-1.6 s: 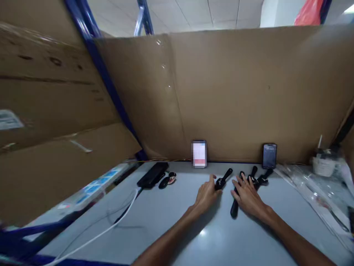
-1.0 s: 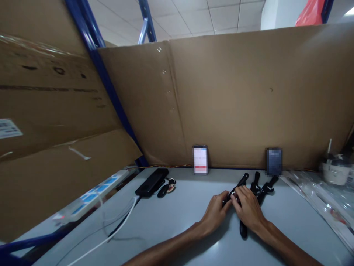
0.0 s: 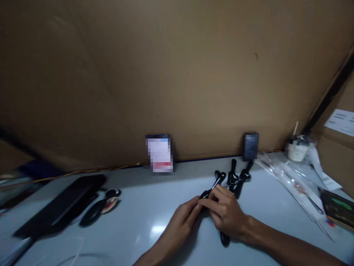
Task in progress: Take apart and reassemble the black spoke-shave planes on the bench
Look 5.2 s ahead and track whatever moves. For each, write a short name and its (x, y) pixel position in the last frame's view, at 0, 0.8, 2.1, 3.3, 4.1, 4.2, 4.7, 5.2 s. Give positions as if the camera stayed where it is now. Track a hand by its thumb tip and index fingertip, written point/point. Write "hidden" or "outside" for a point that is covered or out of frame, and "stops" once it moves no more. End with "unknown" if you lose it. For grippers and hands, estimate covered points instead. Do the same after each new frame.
black spokeshave: (206, 195) (205, 194) (205, 197) (205, 197) (202, 189) (199, 183) (195, 180) (191, 182)
flat steel blade: hidden hidden hidden hidden (205, 197) (201, 193) (199, 190) (200, 190)
left hand: (206, 201)/(210, 207) (206, 199)/(210, 202) (206, 202)/(210, 197) (205, 201)/(209, 196) (197, 194)/(204, 187) (192, 191)/(198, 185) (193, 182)/(195, 182) (185, 184)/(189, 180)
right hand: (210, 204)/(199, 206) (214, 200)/(200, 200) (216, 198)/(204, 199) (217, 198)/(201, 203) (216, 196)/(205, 191) (216, 194)/(207, 192) (219, 183)/(217, 184) (212, 197)/(210, 198)

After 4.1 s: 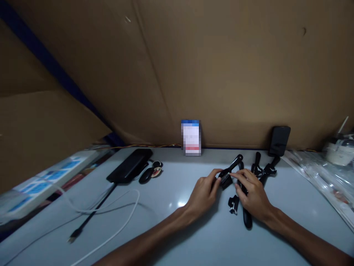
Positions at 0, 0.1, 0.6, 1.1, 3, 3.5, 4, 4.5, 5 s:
black spokeshave: (224, 174) (221, 169) (218, 166) (213, 167) (214, 163) (214, 163) (218, 164) (225, 171) (225, 171)
black spokeshave: (244, 196) (244, 196) (244, 196) (244, 196) hidden (237, 186) (237, 184) (233, 186) (234, 186)
flat steel blade: (227, 182) (223, 178) (221, 175) (222, 175) (222, 175) (222, 175) (222, 175) hidden hidden
left hand: (220, 177)/(226, 173) (215, 174)/(220, 170) (217, 167)/(217, 168) (209, 168)/(212, 165) unknown
right hand: (237, 182)/(228, 176) (238, 181)/(229, 177) (241, 172)/(238, 173) (233, 184)/(231, 184) (253, 174)/(251, 167) (244, 185)/(239, 178) (248, 178)/(247, 181) (240, 187)/(244, 184) (246, 186)/(235, 186)

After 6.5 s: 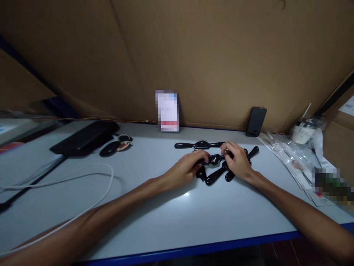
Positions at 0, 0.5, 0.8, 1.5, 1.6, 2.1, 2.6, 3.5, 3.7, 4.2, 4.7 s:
black spokeshave: (215, 159) (211, 159) (212, 159) (212, 159) (211, 159) (209, 160) (208, 158) (207, 154) stops
left hand: (199, 165)/(208, 165) (199, 165)/(212, 158) (199, 165)/(212, 157) (200, 164)/(212, 157) (199, 164)/(212, 156) (204, 163)/(205, 160) (198, 159)/(202, 159) (197, 157)/(202, 156) stops
right hand: (227, 154)/(222, 156) (226, 161)/(212, 165) (224, 159)/(212, 160) (226, 159)/(213, 162) (225, 160)/(210, 161) (220, 159)/(211, 159) (220, 158)/(211, 160) (223, 160)/(208, 162) (222, 158)/(210, 160) (222, 162)/(207, 161) (223, 162)/(210, 164)

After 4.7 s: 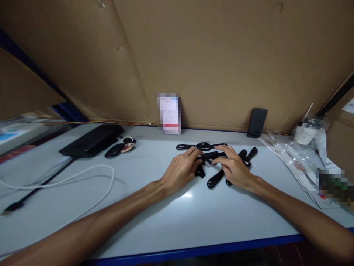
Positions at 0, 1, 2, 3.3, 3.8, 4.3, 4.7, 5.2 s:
black spokeshave: (208, 156) (209, 155) (209, 155) (190, 141) (193, 140) stops
black spokeshave: (223, 172) (223, 172) (223, 172) (223, 172) (231, 170) (230, 172) stops
black cap iron with screw: (212, 163) (212, 163) (212, 163) (212, 163) (212, 163) (212, 154) stops
left hand: (198, 159)/(203, 157) (199, 158)/(203, 156) (199, 158)/(206, 152) (183, 145)/(191, 138) (205, 162)/(211, 163) (205, 159)/(214, 147) (211, 167)/(217, 155) (209, 164)/(215, 148)
right hand: (224, 164)/(211, 165) (224, 162)/(211, 163) (225, 164)/(208, 164) (246, 142)/(239, 141) (221, 166)/(218, 161) (229, 158)/(227, 160) (225, 158)/(226, 161) (229, 166)/(232, 168)

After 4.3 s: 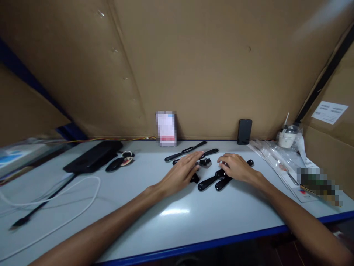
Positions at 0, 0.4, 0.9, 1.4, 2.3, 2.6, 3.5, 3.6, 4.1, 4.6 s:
black spokeshave: (220, 174) (219, 175) (218, 175) (211, 175) (209, 174) (209, 175) (214, 175) stops
left hand: (199, 166)/(206, 155) (204, 174)/(210, 162) (202, 170)/(208, 155) (210, 187)/(217, 168) (207, 185)/(215, 168) stops
right hand: (221, 163)/(219, 166) (216, 164)/(218, 167) (220, 171)/(224, 173) (212, 176)/(214, 175) (215, 173)/(217, 176) (216, 173)/(215, 175) (224, 169)/(216, 176) (223, 169)/(213, 174) (223, 169)/(216, 178) (223, 168)/(213, 177)

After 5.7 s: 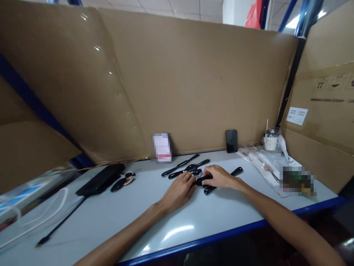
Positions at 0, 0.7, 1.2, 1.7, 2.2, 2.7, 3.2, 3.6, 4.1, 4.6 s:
black spokeshave: (200, 180) (198, 177) (197, 174) stops
left hand: (195, 184)/(195, 186) (192, 179)/(193, 183) (189, 178)/(190, 180) (190, 177)/(191, 179) (189, 175)/(191, 176) (189, 175)/(191, 177) (190, 176)/(192, 178) stops
right hand: (202, 182)/(203, 177) (204, 174)/(203, 172) (210, 162)/(209, 164) (206, 170)/(200, 166) (208, 173)/(201, 175) (207, 175)/(196, 175) (198, 178)/(201, 176) (207, 174)/(201, 176) (203, 177)/(199, 177) (204, 177)/(199, 179)

